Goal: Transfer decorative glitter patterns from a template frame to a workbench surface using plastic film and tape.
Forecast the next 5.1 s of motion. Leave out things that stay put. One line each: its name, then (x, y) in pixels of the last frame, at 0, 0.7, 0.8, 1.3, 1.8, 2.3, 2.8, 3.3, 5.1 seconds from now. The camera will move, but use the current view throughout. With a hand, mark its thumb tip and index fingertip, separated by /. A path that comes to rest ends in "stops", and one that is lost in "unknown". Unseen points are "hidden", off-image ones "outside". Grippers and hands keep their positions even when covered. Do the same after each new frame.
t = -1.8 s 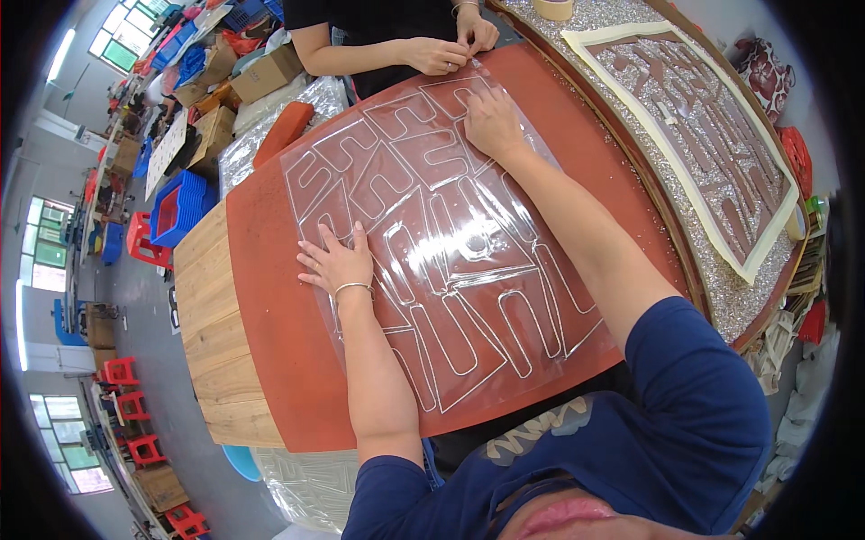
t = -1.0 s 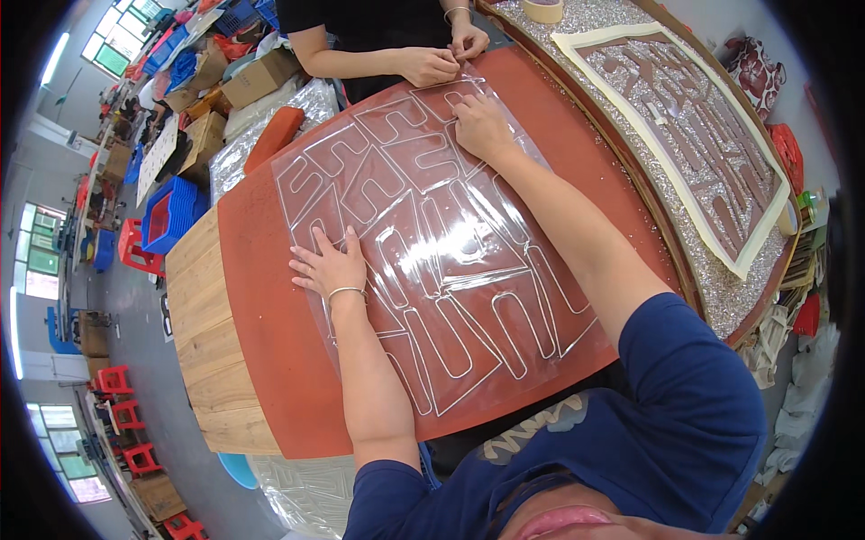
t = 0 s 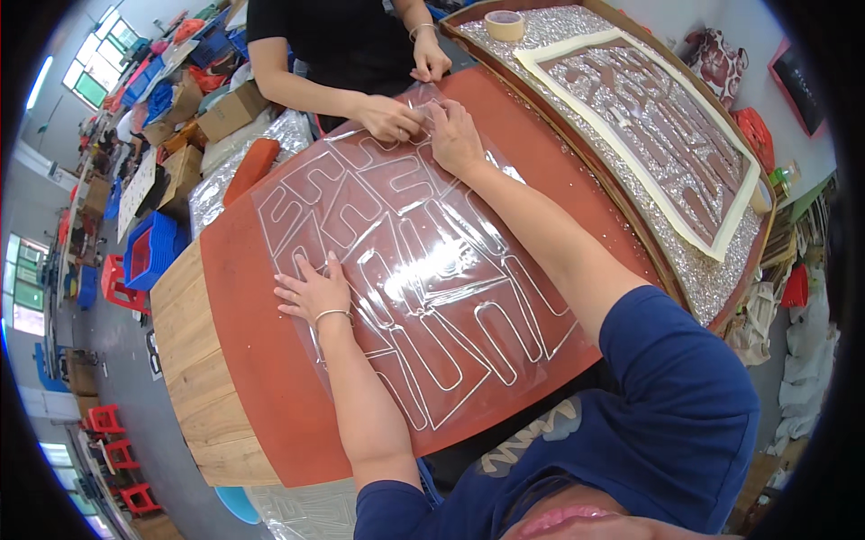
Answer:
left hand: (332, 254)/(294, 257) (340, 256)/(303, 254) (337, 242)/(300, 237) (312, 185)/(284, 181) (326, 179)/(304, 168) (323, 178)/(311, 160) (322, 186)/(319, 179) (311, 179)/(313, 164) (268, 195)/(265, 175)
right hand: (437, 127)/(434, 106) (372, 167)/(364, 144) (381, 155)/(371, 135) (388, 168)/(377, 152) (402, 194)/(389, 184) (399, 249)/(381, 236) (409, 246)/(391, 234) (427, 246)/(406, 236) (446, 248)/(427, 241)

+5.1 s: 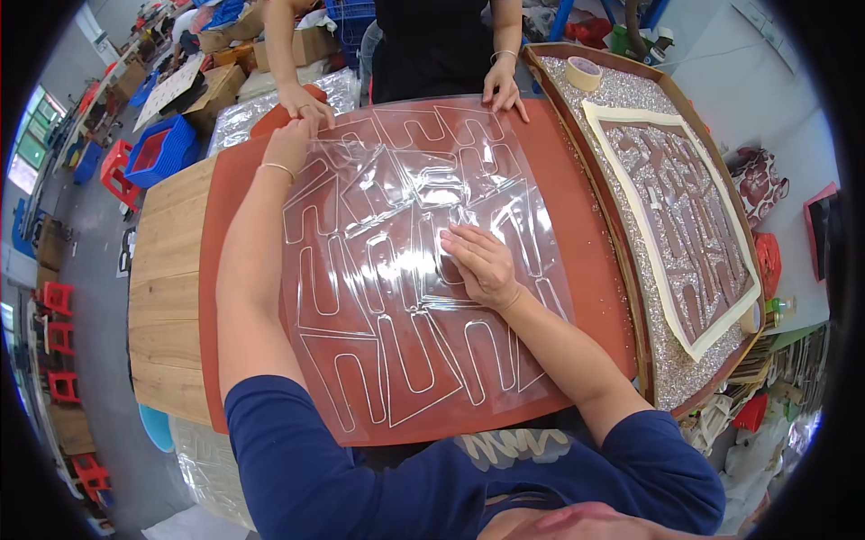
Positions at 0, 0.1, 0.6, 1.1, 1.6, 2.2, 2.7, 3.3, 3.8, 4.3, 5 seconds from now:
clear plastic film: (416, 263) (415, 262) (419, 269) (416, 268) (420, 272) (419, 327) (423, 396) (467, 420) (455, 427) (450, 433) (431, 462)
left hand: (303, 141)/(308, 121) (299, 137)/(306, 118) (308, 152)/(307, 145) (295, 161)/(295, 154) (295, 185)/(293, 183) (264, 293)/(264, 287) (289, 435)/(285, 426) (462, 501)/(418, 471) (507, 483)/(505, 460) (459, 504)/(463, 485) outside/(384, 539)
right hand: (459, 255)/(445, 242) (461, 254)/(447, 241) (461, 252)/(450, 240) (457, 249)/(448, 238) (471, 260)/(461, 250) (496, 365)/(486, 361) (535, 455)/(525, 458) (524, 488)/(513, 496) (530, 285)/(528, 247) (523, 307)/(514, 286) (550, 325)/(546, 303)

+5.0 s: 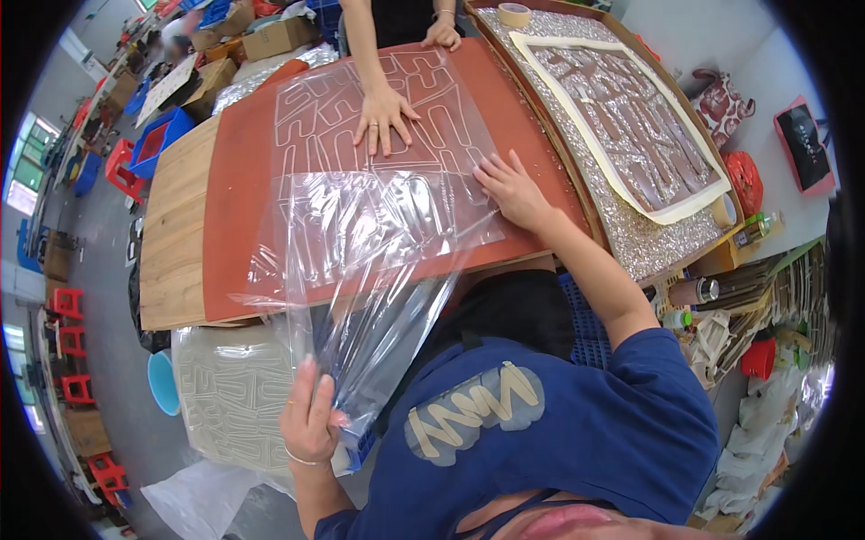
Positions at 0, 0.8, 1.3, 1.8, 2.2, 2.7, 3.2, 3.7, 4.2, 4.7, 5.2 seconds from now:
clear plastic film: (365, 270) (302, 298) (264, 331) (226, 387) (69, 376) (90, 265) (192, 150) (140, 238) (182, 247) (183, 225) (183, 225)
left hand: (344, 411)/(325, 374) (189, 423)/(180, 404) (154, 461)/(159, 443) outside unknown
right hand: (488, 191)/(478, 169) (472, 279)/(462, 251) (369, 436)/(346, 406) outside/(236, 536) (75, 222)/(59, 205) outside outside (143, 55)/(138, 43) (169, 131)/(160, 115) (506, 113)/(496, 93) (643, 245)/(653, 219)

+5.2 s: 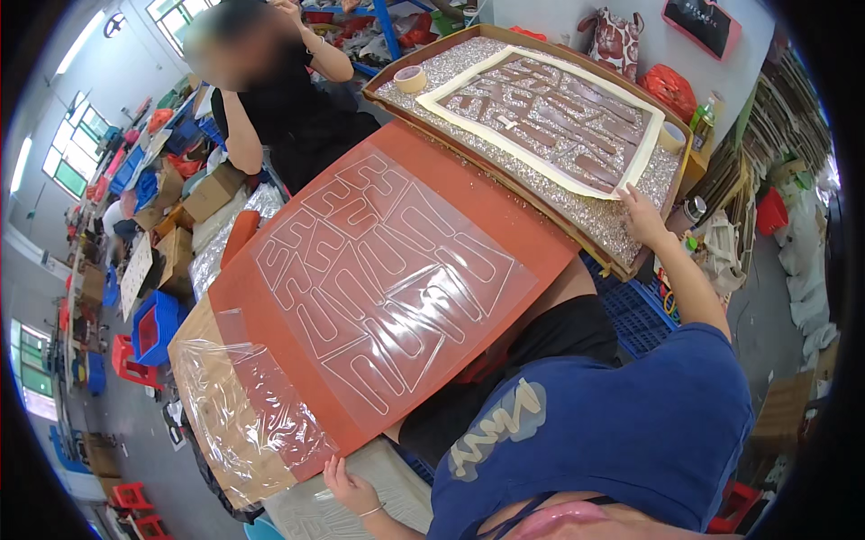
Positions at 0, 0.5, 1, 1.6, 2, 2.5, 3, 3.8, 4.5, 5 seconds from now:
brown cut-out template with taped border: (547, 119) (555, 80) (561, 138) (580, 63) (566, 66) (311, 207) (354, 291) (390, 290) (388, 288) (395, 296)
left hand: (347, 474)/(343, 459) (439, 342)/(442, 331) (542, 116)/(546, 118) outside outside (207, 229)/(203, 131) (313, 436)/(282, 395) (310, 419)/(305, 404) (342, 415)/(339, 408) (347, 415)/(345, 411)
right hand: (624, 221)/(620, 194) (634, 64)/(631, 63) (577, 161)/(562, 138) (628, 162)/(637, 138) (631, 165)/(622, 150) (525, 208)/(507, 193) (504, 283)/(487, 281) (526, 221)/(508, 213) (514, 244)/(502, 235) (523, 250)/(510, 238)

